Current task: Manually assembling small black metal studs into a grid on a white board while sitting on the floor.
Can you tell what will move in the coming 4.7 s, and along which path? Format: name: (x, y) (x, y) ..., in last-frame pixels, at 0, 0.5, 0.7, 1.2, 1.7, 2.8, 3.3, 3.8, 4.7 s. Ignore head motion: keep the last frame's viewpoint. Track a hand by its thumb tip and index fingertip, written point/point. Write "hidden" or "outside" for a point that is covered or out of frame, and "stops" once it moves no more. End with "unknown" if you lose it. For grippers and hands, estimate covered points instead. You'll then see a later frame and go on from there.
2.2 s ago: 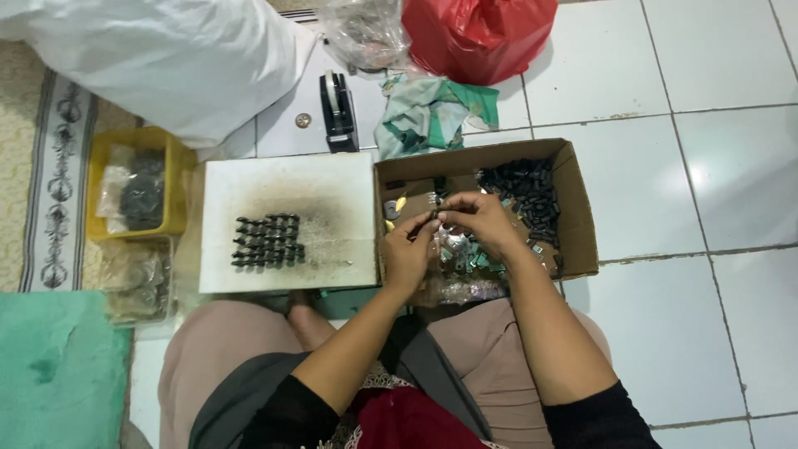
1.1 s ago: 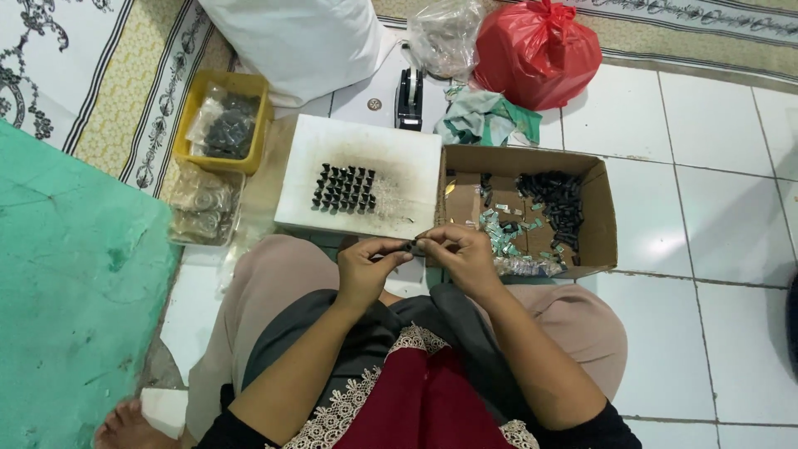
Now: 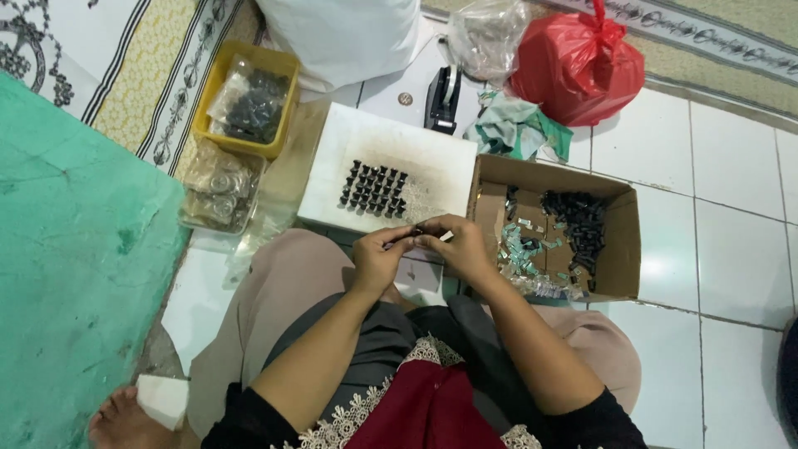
small black clip: (416, 232) (414, 198) (408, 191) (406, 190) (405, 197) stops
small black clip: hidden hidden hidden hidden hidden hidden hidden (544, 196) (463, 264)
left hand: (414, 239)/(409, 226) (412, 242)/(414, 229) (414, 243)/(414, 231) (414, 242)/(415, 232) (430, 256)/(433, 245) (515, 220)/(514, 213) (510, 209)/(510, 204) (537, 205)/(536, 196) (456, 271)/(451, 258)
right hand: (418, 238)/(422, 226) (420, 201)/(421, 194) (413, 195)/(412, 190) (410, 198)/(410, 190) (473, 206)/(474, 195) (543, 227)/(542, 228) (550, 217)/(548, 219) (551, 195)/(551, 191) (469, 268)/(469, 261)

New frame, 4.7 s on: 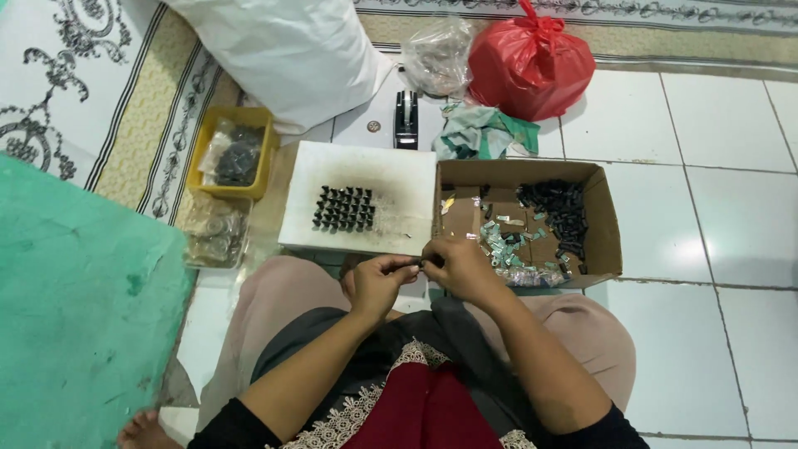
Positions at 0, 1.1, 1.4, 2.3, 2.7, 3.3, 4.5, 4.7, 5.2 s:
small black clip: (419, 262) (379, 198) (374, 197) (372, 203) (372, 203) (372, 203) (372, 203) (372, 203) hidden
small black clip: hidden hidden hidden hidden hidden hidden (419, 230) (403, 214) (376, 193)
left hand: (417, 270)/(413, 259) (394, 253)/(395, 247) (392, 250)/(393, 246) (407, 262)/(409, 253) (456, 250)/(461, 241) (511, 248)/(511, 242) (405, 260)/(401, 248) (400, 259)/(402, 244) (396, 251)/(395, 242)
right hand: (425, 264)/(424, 258) (383, 200)/(382, 195) (378, 203)/(377, 196) (519, 203)/(517, 190) (548, 223)/(551, 214) (526, 234)/(526, 236) (418, 235)/(421, 225) (403, 218)/(408, 211) (379, 195)/(380, 190)

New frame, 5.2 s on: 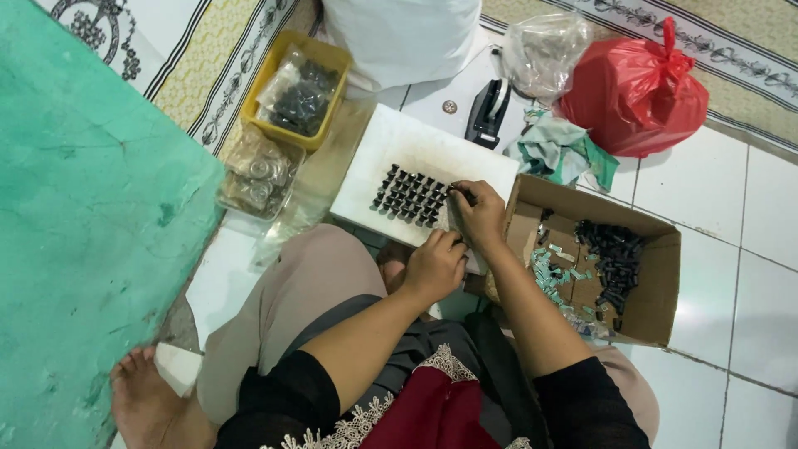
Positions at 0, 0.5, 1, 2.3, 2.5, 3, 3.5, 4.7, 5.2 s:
small clear plastic bag: hidden hidden hidden (316, 165) (343, 166) (451, 334) (454, 322) (450, 319) (455, 313)
left hand: (461, 259)/(463, 249) (460, 258)/(460, 251) (318, 182)/(314, 173) (316, 179)/(309, 174) (315, 179)/(309, 178) (464, 369)/(444, 334) (441, 343)/(447, 329) (429, 319)/(433, 304) (466, 345)/(469, 338)
right hand: (455, 190)/(457, 186) (463, 196)/(465, 184) (402, 174)/(395, 157) (337, 165)/(332, 156) (377, 185)/(373, 169) (464, 367)/(477, 366) (462, 334)/(472, 323) (466, 346)/(471, 306) (467, 312)/(497, 282)

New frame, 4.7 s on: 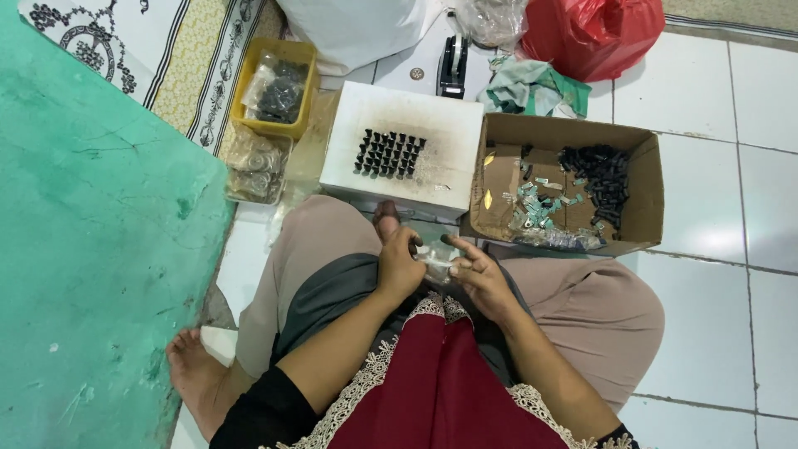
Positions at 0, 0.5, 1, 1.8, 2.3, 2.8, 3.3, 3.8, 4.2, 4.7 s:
small clear plastic bag: (435, 254) (437, 247) (406, 225) (382, 192) (380, 181) (380, 182) (373, 186) (371, 185) (369, 175) (373, 171)
bunch of black clips: hidden hidden (403, 152) (401, 153) (409, 155) (419, 156) (384, 165) (376, 175) stops
left hand: (419, 261)/(418, 244) (450, 271)/(450, 263) (385, 226)/(395, 213) (371, 197)/(374, 188) (372, 188)/(369, 177) (383, 188)/(370, 177) (383, 189)/(370, 176) (381, 188)/(370, 174) (377, 184)/(366, 171) (371, 183)/(364, 170)
right hand: (450, 272)/(450, 238) (450, 246)/(472, 214) (411, 217)/(406, 185) (396, 178)/(401, 131) (409, 171)/(405, 146) (418, 163)/(417, 150) (377, 183)/(369, 166) (379, 180)/(367, 177) (377, 173)/(365, 173) (424, 170)/(421, 149)

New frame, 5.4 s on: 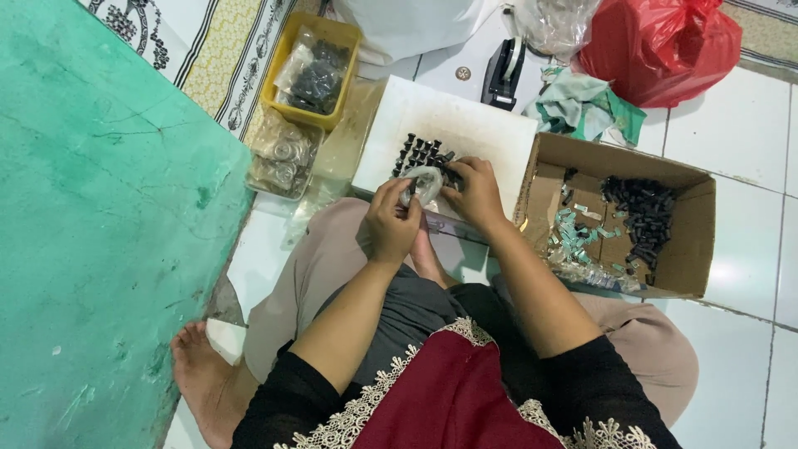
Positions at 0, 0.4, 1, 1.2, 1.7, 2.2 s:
bunch of black clips: (451, 178) (448, 188) (434, 179) (414, 184) (414, 188) (413, 191)
right hand: (441, 189)/(449, 167) (442, 196)/(441, 176) (431, 187)/(421, 165) (425, 197)/(407, 194) (441, 172)/(423, 137) (429, 178)/(425, 158)

